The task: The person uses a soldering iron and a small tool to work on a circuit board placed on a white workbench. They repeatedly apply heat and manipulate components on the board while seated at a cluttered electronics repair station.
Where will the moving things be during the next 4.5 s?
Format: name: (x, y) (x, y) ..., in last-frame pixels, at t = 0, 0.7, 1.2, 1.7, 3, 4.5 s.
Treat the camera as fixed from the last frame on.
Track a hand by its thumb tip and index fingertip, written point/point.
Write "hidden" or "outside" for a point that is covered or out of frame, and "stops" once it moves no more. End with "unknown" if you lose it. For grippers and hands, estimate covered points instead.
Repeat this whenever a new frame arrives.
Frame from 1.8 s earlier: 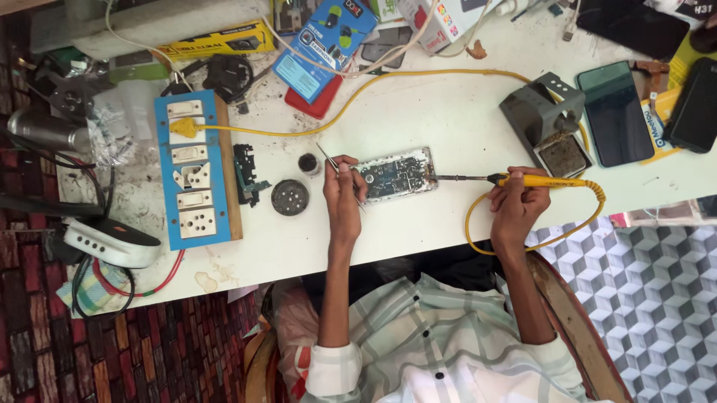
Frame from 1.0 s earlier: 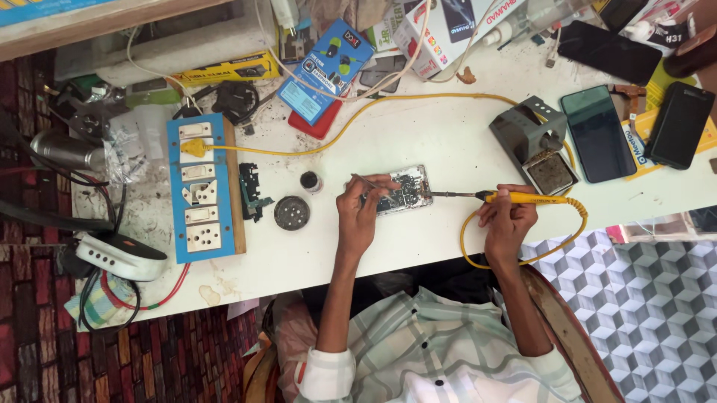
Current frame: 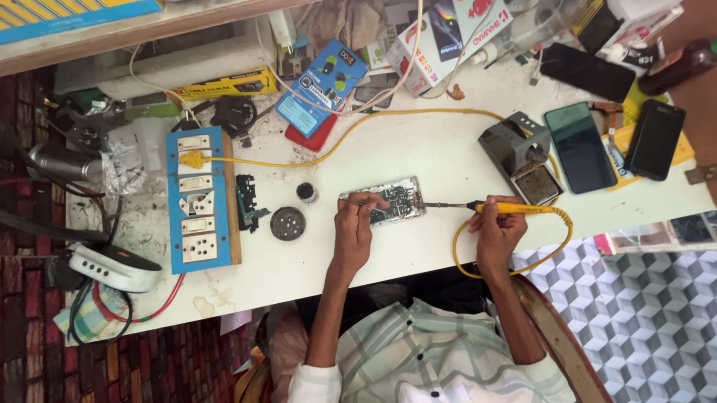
right hand: (491, 197)/(491, 201) (488, 193)/(487, 197) (489, 195)/(487, 200) (489, 193)/(490, 196) (490, 193)/(490, 196) (511, 195)/(501, 199)

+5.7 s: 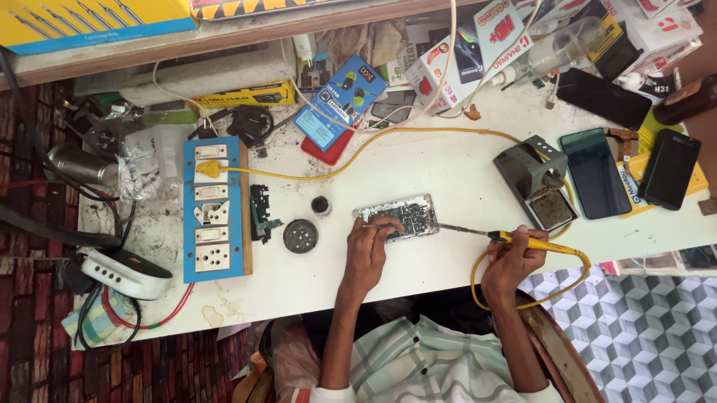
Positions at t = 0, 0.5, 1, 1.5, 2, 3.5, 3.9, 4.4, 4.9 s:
left hand: (385, 226)/(388, 235) (386, 226)/(388, 234) (387, 226)/(389, 237) (386, 227)/(391, 233) (385, 226)/(389, 234) (383, 219)/(384, 232) (383, 220)/(392, 218) (373, 212)/(381, 206) (384, 221)/(390, 222)
right hand: (522, 226)/(520, 237) (514, 226)/(510, 234) (508, 225)/(508, 233) (508, 226)/(508, 233) (514, 227)/(511, 235) (512, 226)/(512, 234) stops

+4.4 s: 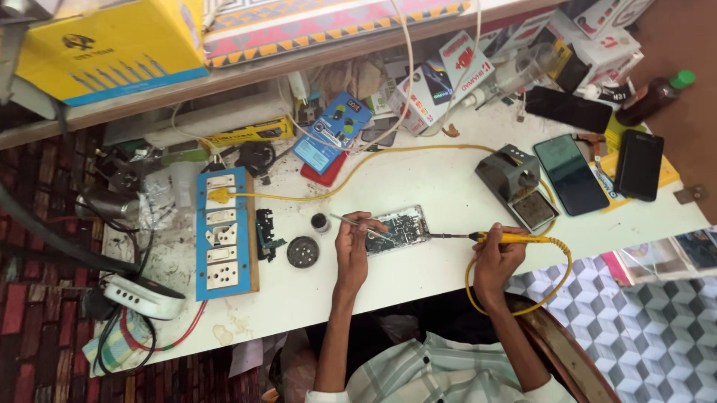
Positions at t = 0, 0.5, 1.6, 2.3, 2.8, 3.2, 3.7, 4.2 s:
left hand: (365, 222)/(373, 217) (375, 229)/(381, 231) (376, 232)/(381, 239) (376, 231)/(384, 238) (377, 233)/(386, 236) (380, 232)/(388, 236) (370, 231)/(378, 231) (377, 233)/(384, 236)

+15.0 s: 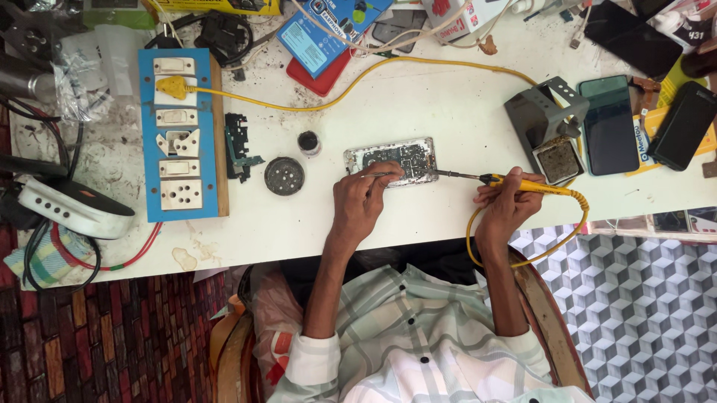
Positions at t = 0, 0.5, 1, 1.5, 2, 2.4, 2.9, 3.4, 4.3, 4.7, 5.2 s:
left hand: (388, 174)/(398, 171) (386, 173)/(396, 170) (388, 173)/(397, 173) (386, 175)/(393, 179) (386, 175)/(387, 187) (386, 176)/(391, 182) (387, 176)/(394, 178) (389, 173)/(385, 186) (385, 169)/(394, 171) stops
right hand: (518, 168)/(512, 178) (518, 171)/(514, 182) (520, 173)/(515, 183) (521, 172)/(515, 181) (523, 174)/(516, 182) (519, 173)/(511, 183) (526, 180)/(519, 187) (523, 177)/(518, 182) (527, 181)/(522, 187) stops

